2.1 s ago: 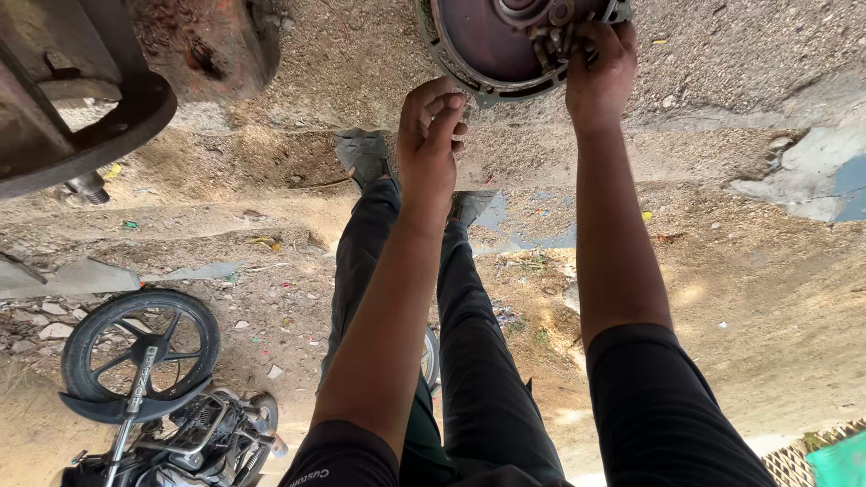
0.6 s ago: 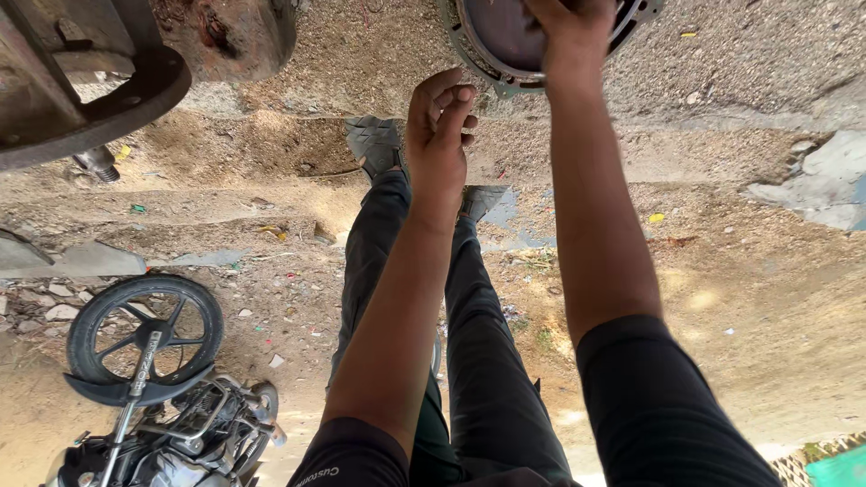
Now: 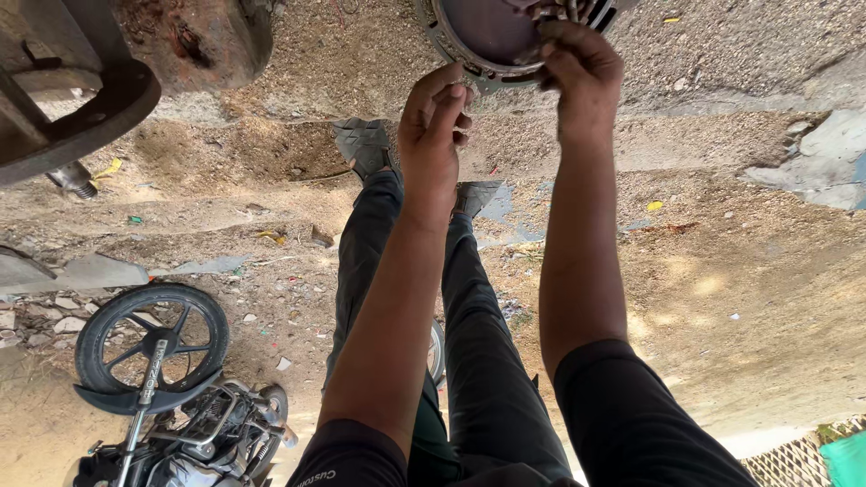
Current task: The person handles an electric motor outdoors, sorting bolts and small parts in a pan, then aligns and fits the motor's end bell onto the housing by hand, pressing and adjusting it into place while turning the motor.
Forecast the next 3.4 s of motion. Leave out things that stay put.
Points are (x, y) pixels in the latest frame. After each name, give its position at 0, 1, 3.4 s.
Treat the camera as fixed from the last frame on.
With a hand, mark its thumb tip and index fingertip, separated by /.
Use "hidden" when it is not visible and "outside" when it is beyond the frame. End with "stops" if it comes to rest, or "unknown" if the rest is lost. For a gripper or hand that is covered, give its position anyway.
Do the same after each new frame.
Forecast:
left hand: (458, 94)/(457, 70) (452, 90)/(449, 71) (433, 86)/(449, 69)
right hand: (553, 49)/(549, 30) (479, 8)/outside outside

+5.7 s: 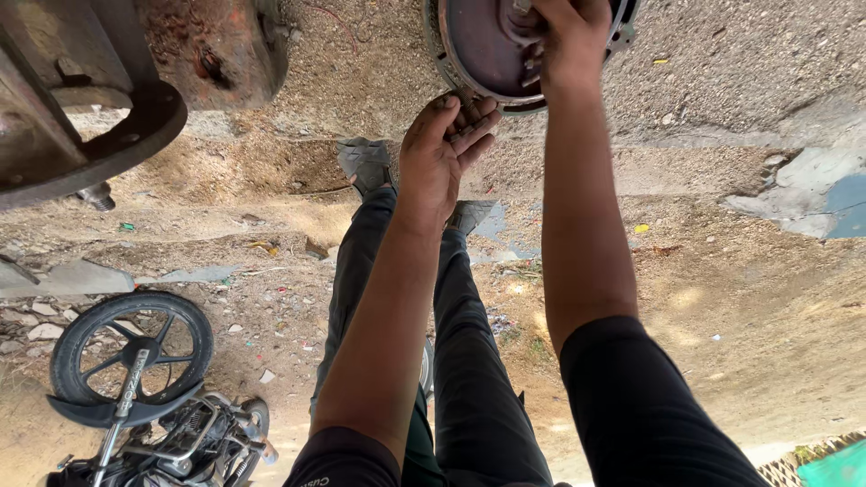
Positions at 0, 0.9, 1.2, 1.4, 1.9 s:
bunch of long rusty bolts: (467, 114) (469, 116) (483, 111) (468, 97) (472, 50)
left hand: (447, 107)/(468, 96) (485, 120)/(484, 109) (462, 102)/(473, 105) (444, 84)/(478, 84) (438, 22)/(462, 27)
right hand: (536, 6)/(536, 10) (509, 147)/(509, 127) (501, 130)/(506, 109) (495, 109)/(500, 92) (496, 62)/(500, 46)

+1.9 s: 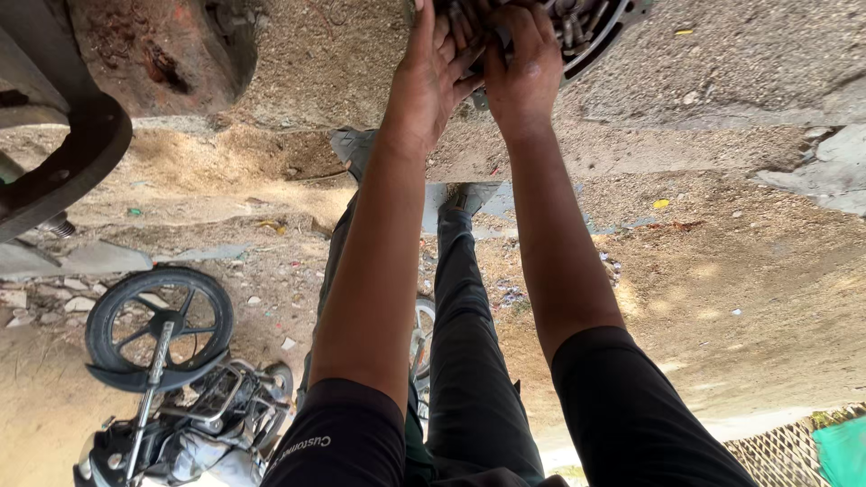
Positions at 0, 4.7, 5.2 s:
bunch of long rusty bolts: (464, 24) (468, 0) (468, 0)
left hand: outside (556, 269)/(536, 257) (556, 269)/(534, 256)

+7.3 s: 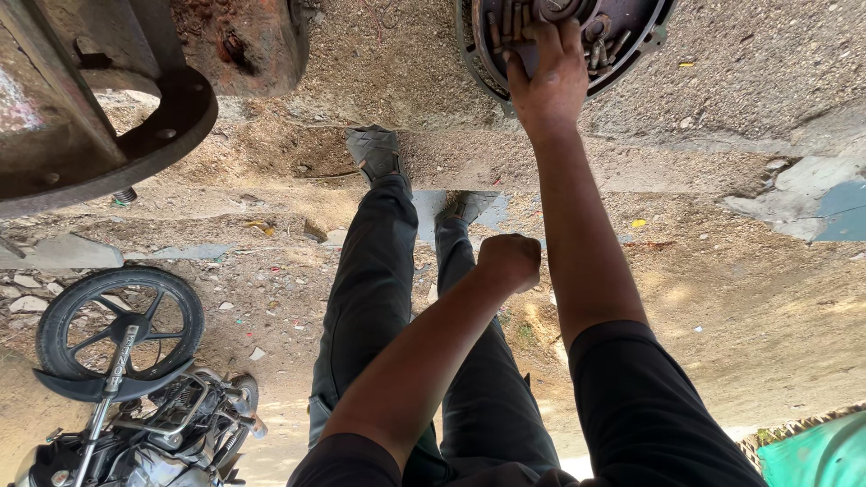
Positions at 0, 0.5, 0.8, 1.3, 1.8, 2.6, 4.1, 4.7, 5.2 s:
rusty flanged motor end bell: (88, 84) (88, 84) (88, 84) (88, 84) (88, 84) (88, 84) (39, 62) (28, 82) (9, 79)
single long rusty bolt: hidden hidden (544, 34) (466, 181) (457, 301) (196, 253) hidden hidden hidden
left hand: (522, 270)/(525, 264) (522, 265)/(525, 258) (507, 236)/(505, 224) (326, 238)/(296, 202) unknown
right hand: (511, 45)/(529, 21) (516, 37)/(520, 16) (535, 53)/(541, 42) (469, 198)/(465, 182) (451, 286)/(445, 269) (221, 182)/(237, 183) (106, 93)/(160, 93) (112, 93)/(150, 83) (157, 104)/(178, 80)

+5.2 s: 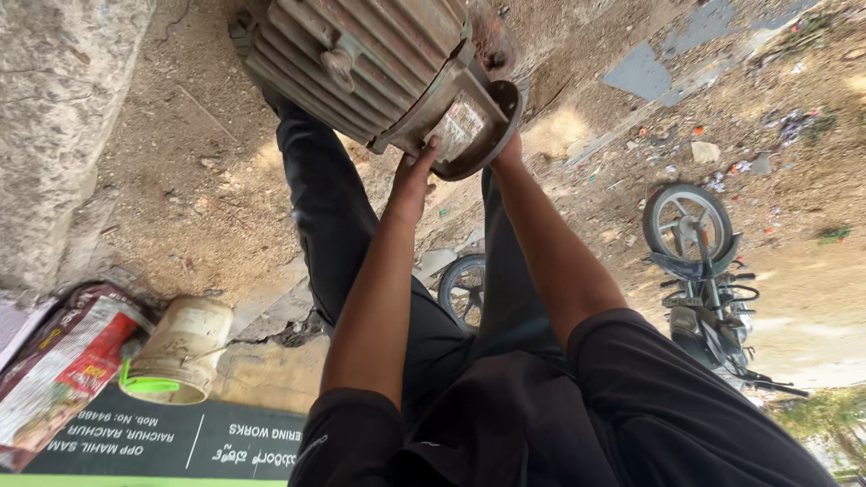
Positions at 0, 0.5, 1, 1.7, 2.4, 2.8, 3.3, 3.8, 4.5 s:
rusty flanged motor end bell: (453, 115) (455, 120) (453, 122) (447, 122) (450, 122) (433, 118) (416, 115) (428, 121) (430, 126)
single long rusty bolt: hidden hidden (489, 73) (479, 75) (469, 76) (447, 71) (444, 70) (455, 69) (451, 77)
left hand: (429, 142)/(416, 138) (423, 129)/(425, 112) (425, 137)/(426, 122) (421, 140)/(423, 127) (410, 146)/(420, 131) (381, 154)/(397, 137) (373, 153)/(389, 131) (378, 156)/(395, 134) (383, 163)/(396, 141)
right hand: (488, 91)/(484, 78) (490, 96)/(485, 91) (500, 88)/(500, 71) (480, 77)/(483, 63) (465, 85)/(474, 69) (449, 89)/(460, 80) (445, 84)/(456, 78) (450, 91)/(468, 70) (449, 91)/(464, 83)

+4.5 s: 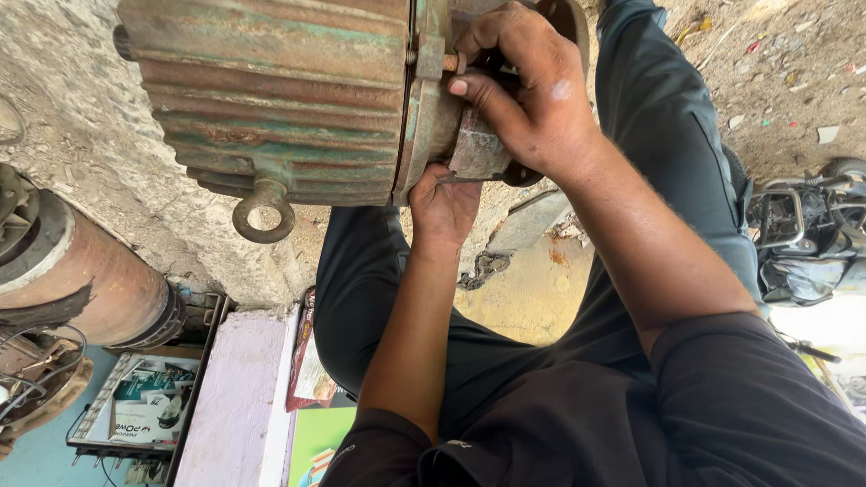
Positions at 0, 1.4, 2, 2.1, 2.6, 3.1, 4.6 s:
rusty flanged motor end bell: (474, 108) (473, 105) (490, 107) (494, 111) (513, 101) (529, 95) (532, 84)
single long rusty bolt: (448, 62) (450, 69) (506, 48) (515, 43) (544, 11) outside outside
left hand: (445, 165)/(452, 127) (447, 168)/(455, 129) (467, 160)/(467, 143) (474, 160)/(474, 141) (476, 146)/(487, 147) (499, 137)/(503, 137) (504, 139)/(509, 131)
right hand: (454, 84)/(472, 59) (459, 83)/(471, 45) (473, 81)/(480, 48) (483, 76)/(484, 43) (493, 44)/(505, 42) (518, 40)/(515, 38) (517, 43)/(520, 5)

